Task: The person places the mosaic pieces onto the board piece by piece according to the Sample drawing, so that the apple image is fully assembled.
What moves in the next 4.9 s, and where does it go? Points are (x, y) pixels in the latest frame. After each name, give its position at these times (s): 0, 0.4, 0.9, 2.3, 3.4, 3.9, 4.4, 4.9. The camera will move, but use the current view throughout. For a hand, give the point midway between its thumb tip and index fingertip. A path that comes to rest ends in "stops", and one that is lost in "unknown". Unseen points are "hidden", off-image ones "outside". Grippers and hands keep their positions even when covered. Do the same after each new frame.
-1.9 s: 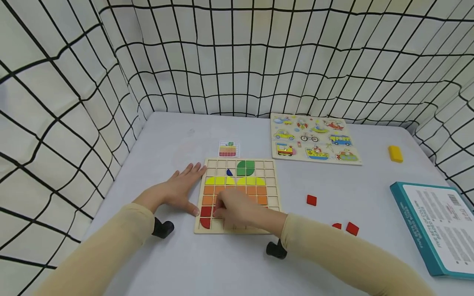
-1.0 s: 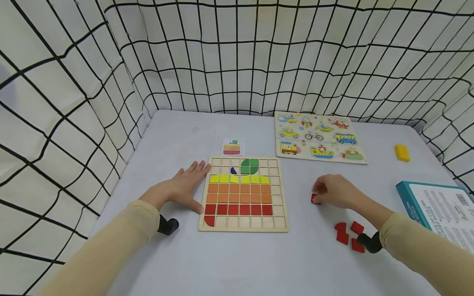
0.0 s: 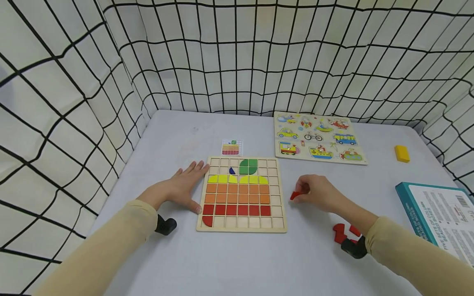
red square mosaic tile: (295, 195) (254, 204) (221, 218) (217, 221) stops
right hand: (284, 197) (245, 204) (213, 216) (211, 226) (290, 207) (323, 234) (327, 240) (327, 240)

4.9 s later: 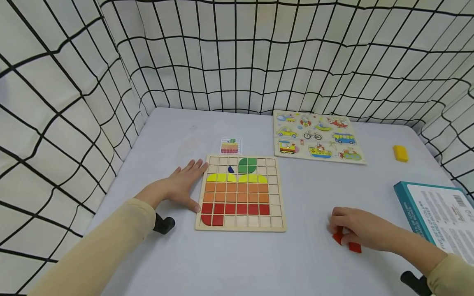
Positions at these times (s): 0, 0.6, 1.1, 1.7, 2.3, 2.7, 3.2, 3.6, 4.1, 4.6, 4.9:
red square mosaic tile: (338, 238) (275, 217) (233, 218) (230, 220) stops
red square mosaic tile: (355, 228) (355, 228) (355, 228) (355, 228) (355, 228) (355, 228) (355, 228) (356, 231) (354, 228) (352, 216) (323, 208)
right hand: (326, 240) (266, 217) (225, 216) (220, 218) (229, 214) (269, 206) (327, 220) (339, 229) (340, 227) (338, 219) (310, 210)

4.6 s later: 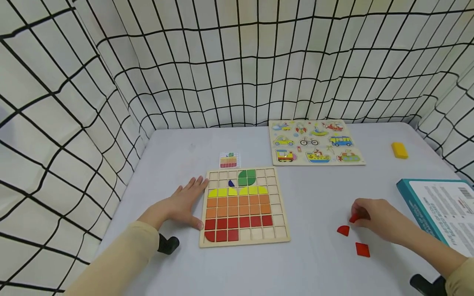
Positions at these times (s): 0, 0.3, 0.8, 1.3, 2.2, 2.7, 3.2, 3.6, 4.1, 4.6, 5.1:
red square mosaic tile: (355, 218) (324, 212) (266, 218) (245, 233) stops
red square mosaic tile: (363, 249) (363, 249) (363, 249) (363, 249) (363, 249) (363, 249) (363, 249) (360, 249) (357, 248) (301, 226) (262, 229)
right hand: (342, 222) (312, 216) (256, 219) (236, 231) (237, 238) (276, 218) (329, 228) (345, 248) (342, 247) (291, 227) (252, 227)

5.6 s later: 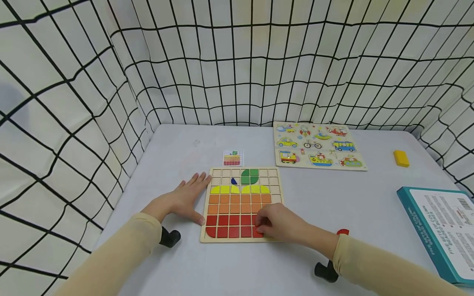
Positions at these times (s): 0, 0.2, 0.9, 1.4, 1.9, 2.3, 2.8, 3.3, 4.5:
red quarter-circle mosaic tile: (343, 232) (343, 232) (343, 233) (342, 233) (341, 230) (309, 217) (281, 220) (271, 231) hidden
right hand: (248, 229) (248, 229) (293, 216) (330, 226) (327, 231) (296, 218) (270, 220) (260, 226) unknown

